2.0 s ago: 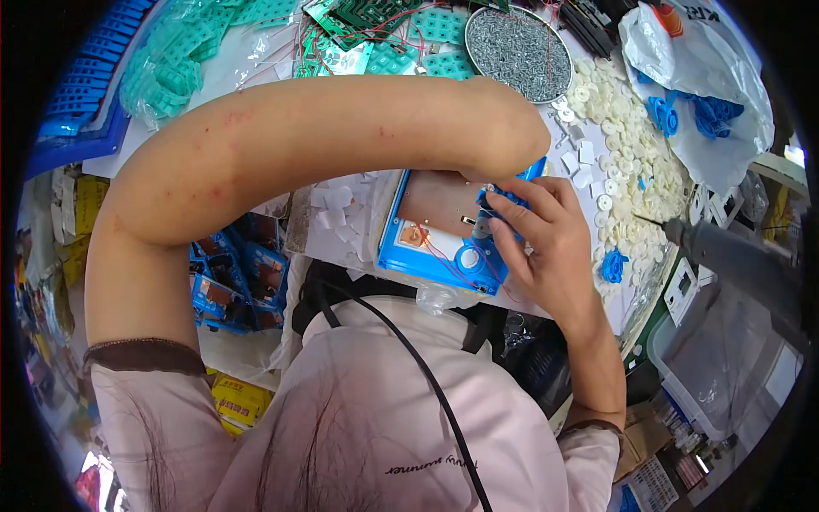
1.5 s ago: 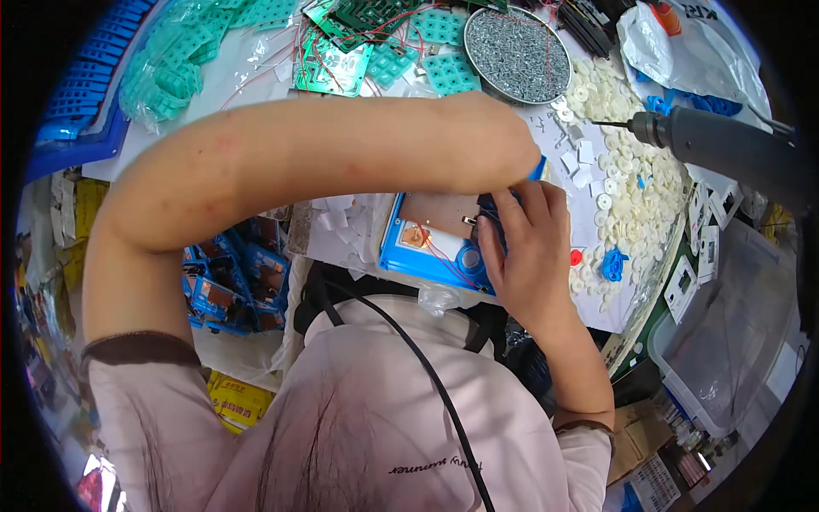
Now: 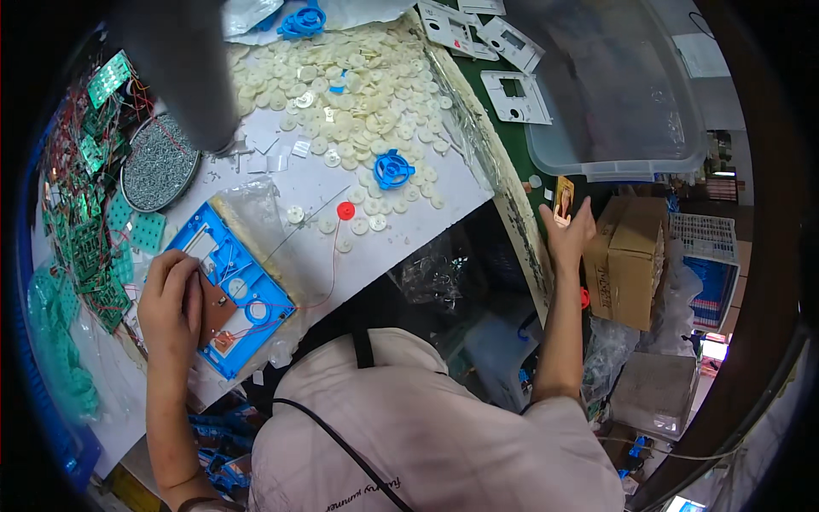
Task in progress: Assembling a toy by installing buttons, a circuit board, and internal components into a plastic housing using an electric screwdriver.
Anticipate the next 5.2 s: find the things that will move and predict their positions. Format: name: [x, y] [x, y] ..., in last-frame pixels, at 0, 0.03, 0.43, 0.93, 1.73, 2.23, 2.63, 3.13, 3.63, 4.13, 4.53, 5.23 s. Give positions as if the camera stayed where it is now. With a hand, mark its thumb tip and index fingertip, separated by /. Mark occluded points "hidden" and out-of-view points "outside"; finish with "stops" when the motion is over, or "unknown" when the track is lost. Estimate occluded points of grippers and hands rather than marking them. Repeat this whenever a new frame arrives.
blue plastic toy housing: [228, 289] [228, 288] [218, 289] [220, 291] [211, 294] [219, 290] [217, 289] [216, 293] [207, 298] stops
small switch with red wires: hidden hidden hidden hidden hidden hidden hidden [150, 254] [150, 254] [168, 264] [157, 276] [165, 276]
left hand: [191, 274]/[192, 262] [191, 275]/[191, 263] [193, 275]/[194, 258] [198, 280]/[190, 254] [210, 298]/[199, 272] [234, 314]/[219, 272] [240, 354]/[216, 308] [219, 338]/[212, 319] [159, 254]/[149, 241] [183, 268]/[170, 262] [171, 285]/[169, 281] [177, 287]/[172, 280]
right hand: [541, 212]/[579, 204] [533, 211]/[571, 196] [267, 302]/[252, 286] [236, 275]/[222, 261] [453, 142]/[433, 76] [462, 33]/[460, 20] [501, 99]/[512, 84] [520, 111]/[526, 97] [521, 116]/[521, 97] [249, 259]/[238, 236] [153, 200]/[154, 190] [239, 278]/[201, 246]

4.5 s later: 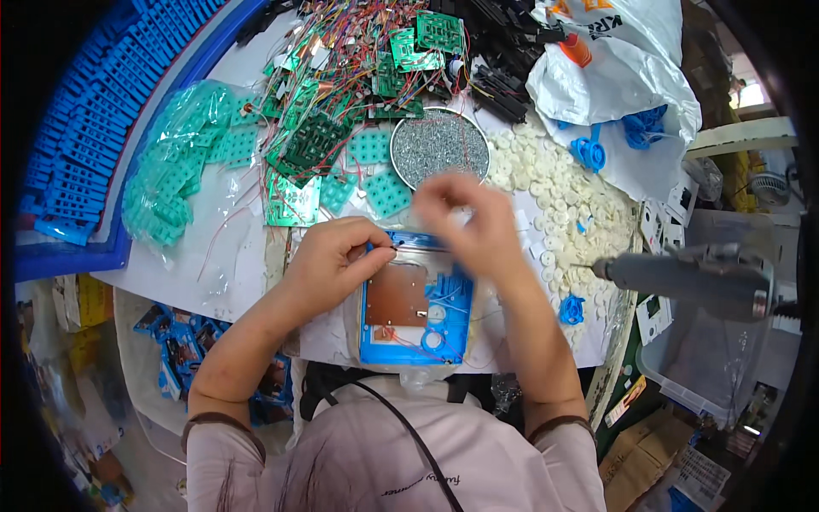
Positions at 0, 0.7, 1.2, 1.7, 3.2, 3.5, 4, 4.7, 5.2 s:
black plastic mechanism: hidden [421, 319] [399, 308] [402, 302] [392, 315] [389, 312] [380, 310] [389, 304] [444, 335]
small switch with red wires: [395, 246] [395, 249] [401, 264] [402, 276] hidden hidden hidden hidden hidden
left hand: [389, 258]/[385, 251] [383, 259]/[381, 249] [397, 273]/[389, 265] [391, 277]/[393, 269] [393, 295]/[393, 283] [387, 320]/[389, 302] [401, 282]/[384, 283] [434, 171]/[427, 163] [434, 157]/[430, 153]
right hand: [437, 187]/[439, 179] [464, 314]/[463, 270] [413, 316]/[417, 259] [444, 314]/[440, 272] [440, 332]/[412, 295] [439, 335]/[413, 293] [439, 328]/[412, 296] [437, 333]/[433, 283] [592, 310]/[654, 272]

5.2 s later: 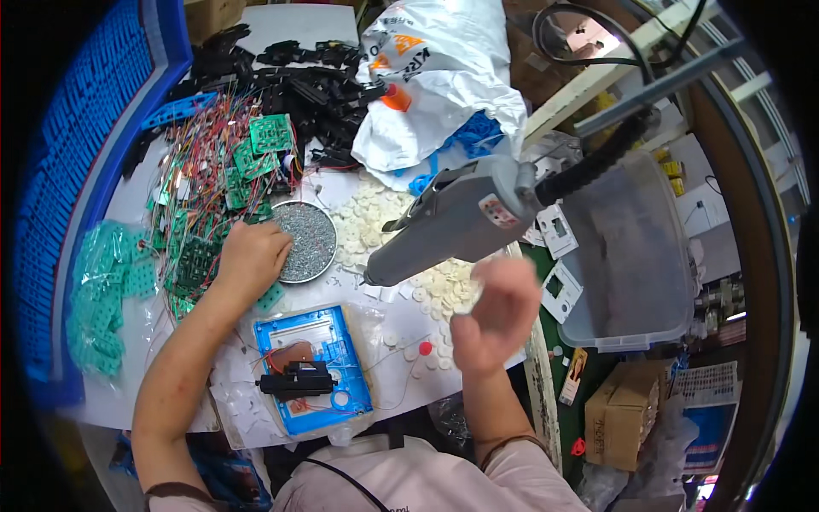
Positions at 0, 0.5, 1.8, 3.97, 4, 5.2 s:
gray electric screwdriver: [448, 228] [419, 289] [334, 365] [492, 295] [492, 295] [450, 235]
black plastic mechanism: [297, 381] [297, 381] [279, 386] [293, 330] [294, 331] [279, 335]
left hand: [285, 249]/[282, 246] [300, 364]/[297, 357] [305, 405]/[284, 372] [302, 379]/[287, 335] [302, 379]/[287, 335] [301, 238]/[291, 236]
right hand: [424, 322]/[467, 266] [294, 356]/[304, 304] [277, 400]/[276, 354] [326, 342]/[308, 315] [326, 342]/[306, 315] [370, 272]/[378, 222]

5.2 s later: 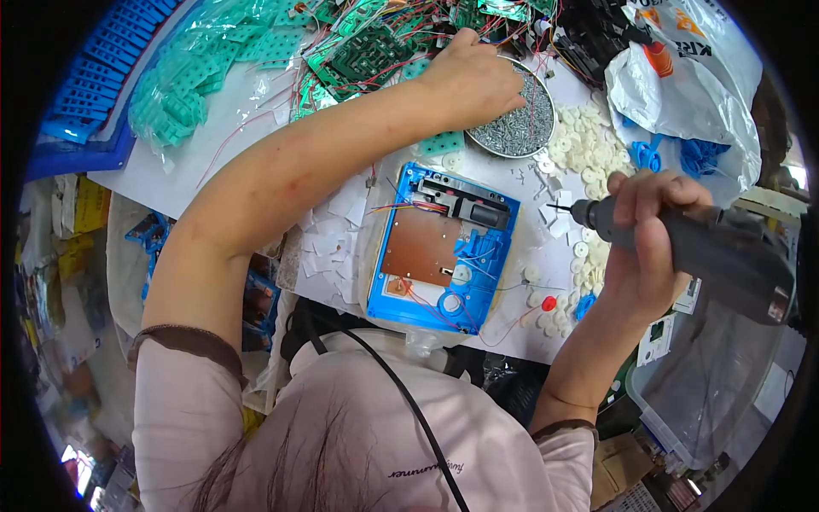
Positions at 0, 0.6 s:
gray electric screwdriver: [697, 250] [677, 347]
left hand: [509, 108]/[498, 98] [486, 254]/[490, 247]
right hand: [649, 229]/[676, 183] [655, 367]/[673, 302]

